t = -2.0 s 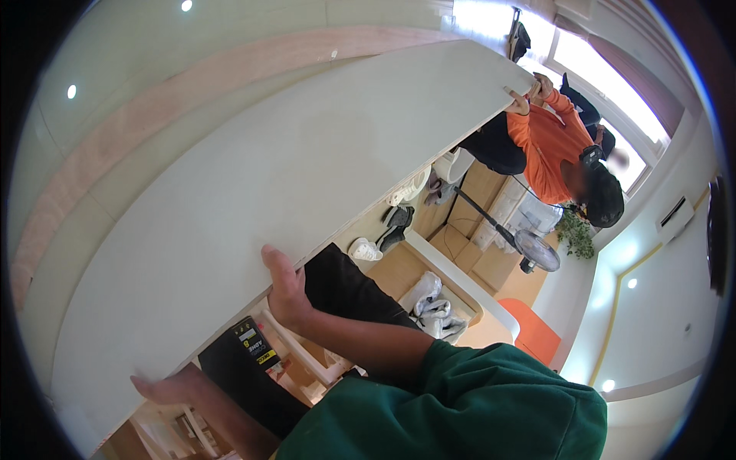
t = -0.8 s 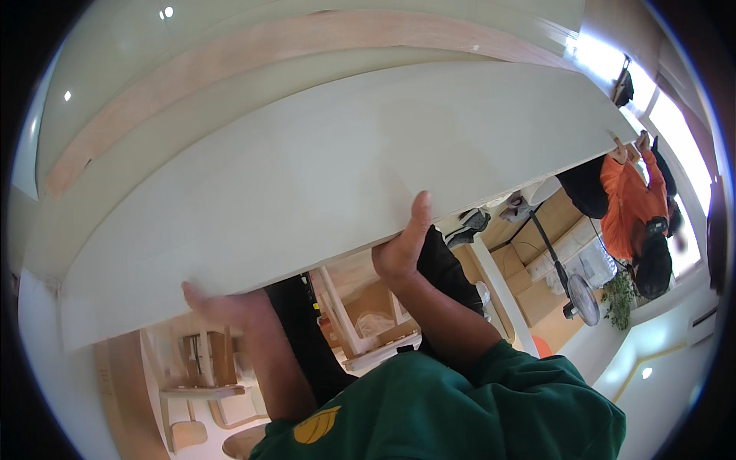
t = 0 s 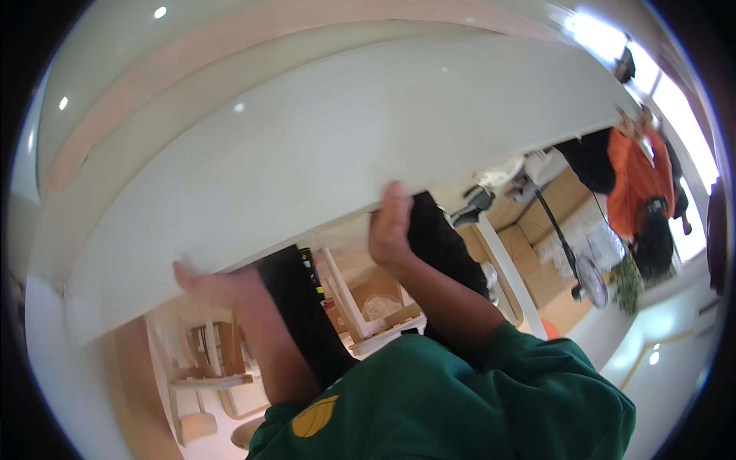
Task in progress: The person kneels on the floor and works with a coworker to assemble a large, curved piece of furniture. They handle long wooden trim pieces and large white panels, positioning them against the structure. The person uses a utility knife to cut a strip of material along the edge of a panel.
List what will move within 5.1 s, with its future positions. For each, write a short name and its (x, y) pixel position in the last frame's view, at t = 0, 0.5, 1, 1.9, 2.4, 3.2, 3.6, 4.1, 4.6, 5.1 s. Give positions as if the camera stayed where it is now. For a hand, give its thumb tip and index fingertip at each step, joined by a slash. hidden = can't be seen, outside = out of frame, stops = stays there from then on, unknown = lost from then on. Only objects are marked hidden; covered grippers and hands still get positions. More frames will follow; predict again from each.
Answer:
long white laminated panel: (299, 155) (333, 122) (354, 112) (354, 111) (352, 111) (345, 114) (339, 96) (394, 66) (354, 37) (395, 63)
yellow utility knife: hidden hidden hidden hidden hidden hidden (504, 128) (504, 128) (504, 128) (500, 146)
left hand: (175, 264)/(185, 236) (160, 265)/(161, 242) (178, 244)/(168, 244) (162, 260)/(167, 236) (163, 262)/(170, 236) (189, 235)/(173, 240) (185, 250)/(172, 260) (343, 172)/(322, 126) (272, 177)/(255, 143) (334, 185)/(315, 144)
right hand: (382, 194)/(376, 178) (343, 181)/(341, 165) (352, 162)/(341, 146) (351, 162)/(339, 152) (352, 164)/(341, 153) (347, 166)/(338, 156) (333, 155)/(323, 141) (439, 205)/(429, 189) (475, 161)/(477, 158) (480, 154)/(483, 142)

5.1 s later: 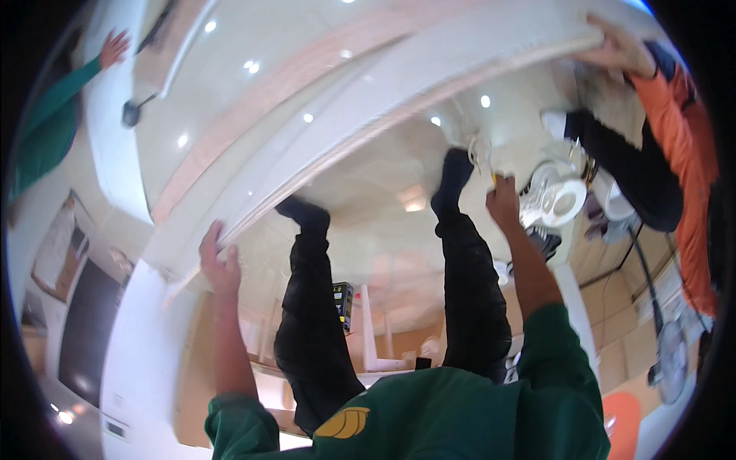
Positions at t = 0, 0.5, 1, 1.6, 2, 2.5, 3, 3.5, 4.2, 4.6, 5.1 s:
long white laminated panel: (345, 121) (269, 181) (230, 212) (230, 212) (230, 212) (230, 212) (201, 230) (241, 217) (242, 233) (240, 222) (229, 209)
yellow utility knife: (496, 179) hidden hidden hidden hidden hidden (48, 265) (82, 225) (113, 275) (130, 263) (143, 275)
left hand: (232, 245)/(218, 224) (217, 240)/(213, 234) (241, 338)/(250, 332) (254, 388)/(271, 375) (234, 373)/(254, 357) (161, 307)/(178, 298) (152, 312)/(167, 310) (188, 276)/(207, 285) (189, 282)/(199, 284) (188, 278)/(200, 277) (190, 282)/(194, 271)
right hand: (493, 191)/(494, 175) (429, 358)/(439, 341) unknown

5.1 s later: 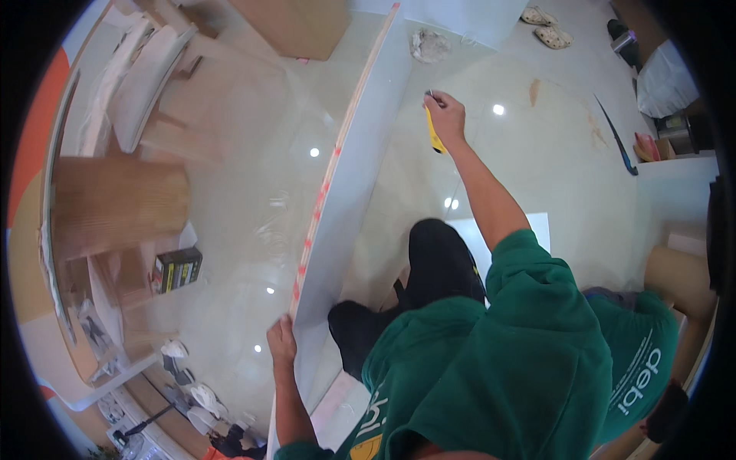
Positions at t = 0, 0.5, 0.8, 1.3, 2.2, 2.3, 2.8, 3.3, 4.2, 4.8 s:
long white laminated panel: (315, 305) (331, 283) (332, 283) (325, 293) (324, 290) (324, 289) (324, 294) (311, 298) (319, 293) (310, 299)
yellow utility knife: (434, 127) (413, 43) (421, 41) hidden hidden hidden hidden (364, 230) stops
left hand: (284, 317)/(289, 328) (293, 331)/(302, 335) (294, 332)/(301, 334) (292, 327)/(300, 335) (290, 328)/(298, 332) (289, 329)/(298, 333) (291, 324)/(299, 332) (280, 310)/(289, 324) (280, 324)/(290, 341) (275, 298)/(283, 317)
right hand: (427, 100)/(427, 99) (408, 14)/(410, 14) (407, 6)/(408, 6) (392, 27)/(395, 28) (396, 16)/(397, 18) (400, 7)/(400, 9) (388, 32)/(391, 34) (321, 212)/(316, 207) (400, 6)/(400, 8) (317, 211)/(313, 210)

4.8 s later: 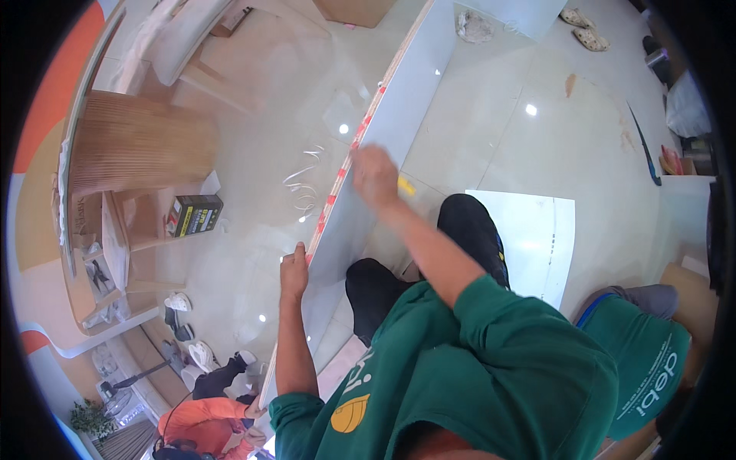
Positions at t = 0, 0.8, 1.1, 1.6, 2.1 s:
long white laminated panel: (333, 253) (325, 295) (315, 308) (322, 295) (319, 298)
yellow utility knife: (401, 183) (368, 265) (355, 295) (367, 272) (378, 248)
left hand: (299, 244)/(303, 267) (294, 305)/(307, 312) (290, 301)/(303, 307) (288, 301)/(289, 322) (287, 301)/(292, 320)
right hand: (360, 153)/(355, 152) (373, 130)/(374, 127) (318, 270)/(315, 264) (371, 128)/(372, 128) (341, 212)/(338, 207)

